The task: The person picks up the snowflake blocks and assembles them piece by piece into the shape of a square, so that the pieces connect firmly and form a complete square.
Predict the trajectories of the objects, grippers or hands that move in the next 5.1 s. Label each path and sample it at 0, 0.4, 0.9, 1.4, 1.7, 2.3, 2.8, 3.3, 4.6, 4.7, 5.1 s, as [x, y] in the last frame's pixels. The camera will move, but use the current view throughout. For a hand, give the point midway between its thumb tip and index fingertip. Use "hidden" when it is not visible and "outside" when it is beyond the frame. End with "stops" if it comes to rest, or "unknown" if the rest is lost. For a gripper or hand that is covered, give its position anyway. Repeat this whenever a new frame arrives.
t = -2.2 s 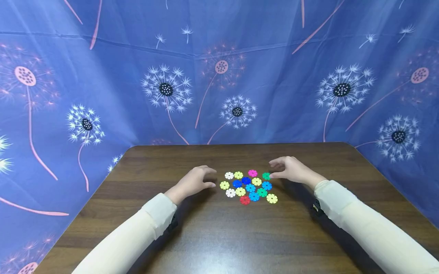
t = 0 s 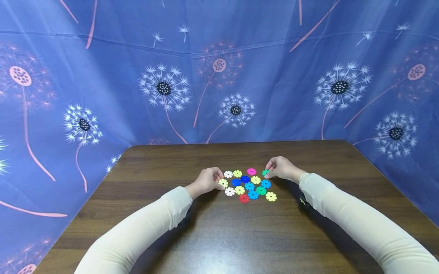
yellow snowflake block: [224, 183] [223, 180] [223, 169] [224, 163] [226, 163] [230, 163] [232, 165] [231, 167] [221, 170] stops
green snowflake block: [265, 173] [267, 171] [264, 165] [258, 162] [252, 163] [243, 163] [240, 166] [238, 168] [230, 170] stops
left hand: [227, 185] [227, 183] [227, 170] [229, 164] [230, 164] [235, 163] [238, 166] [236, 168] [236, 172] stops
right hand: [271, 175] [272, 171] [271, 165] [264, 162] [259, 162] [249, 163] [246, 165] [242, 168] [253, 171] [256, 173] [265, 180]

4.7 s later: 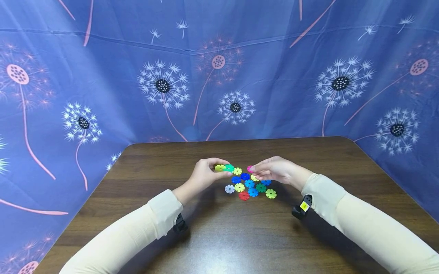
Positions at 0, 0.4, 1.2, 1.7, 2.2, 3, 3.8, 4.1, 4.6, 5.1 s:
yellow snowflake block: [271, 194] [271, 194] [271, 194] [271, 193] [273, 187] [265, 168] [250, 165] [246, 167] [240, 169] [239, 169]
right hand: [256, 171] [265, 178] [276, 191] [277, 195] [278, 191] [271, 172] [256, 167] [252, 168] [246, 170] [244, 170]

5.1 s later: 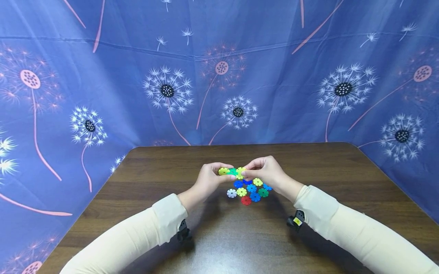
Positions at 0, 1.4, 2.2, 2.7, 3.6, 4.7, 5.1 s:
light blue snowflake block: [268, 186] [268, 186] [268, 186] [268, 186] [267, 185] [263, 176] [257, 174]
right hand: [246, 173] [251, 170] [266, 171] [271, 177] [273, 186] [267, 175] [261, 175]

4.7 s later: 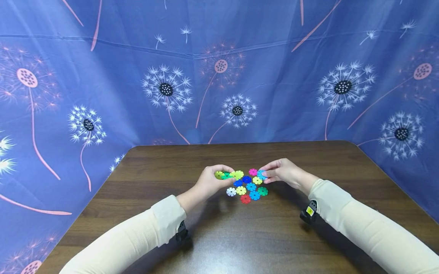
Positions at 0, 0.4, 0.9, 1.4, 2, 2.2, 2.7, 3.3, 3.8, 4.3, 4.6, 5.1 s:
light blue snowflake block: [262, 174] [256, 173] [250, 174] [246, 176] [244, 176] stops
right hand: [266, 174] [261, 173] [256, 173] [251, 175] [248, 175] [249, 175] [247, 175] [247, 173] [246, 175] [249, 175] stops

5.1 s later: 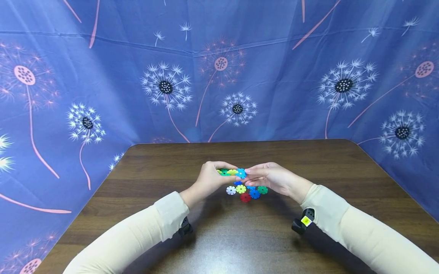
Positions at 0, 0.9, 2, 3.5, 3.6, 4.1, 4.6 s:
green snowflake block: [263, 190] [263, 190] [263, 190] [255, 173] [254, 172] [251, 173] [249, 171]
right hand: [250, 175] [266, 183] [268, 191] [259, 173] [258, 173] [254, 174] [252, 172]

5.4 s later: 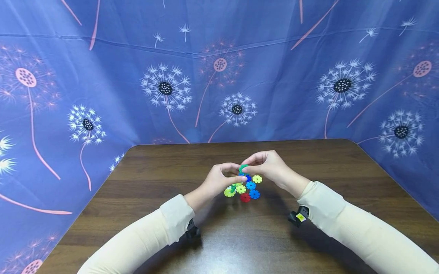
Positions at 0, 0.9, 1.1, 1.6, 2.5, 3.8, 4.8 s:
green snowflake block: [244, 168] [236, 168] [235, 168] [235, 168] [235, 171] stops
yellow snowflake block: [257, 179] [257, 179] [257, 179] [256, 178] [259, 176] [247, 173] [247, 175]
right hand: [247, 169] [257, 170] [259, 173] [262, 178] [264, 178] [252, 173] [249, 175]

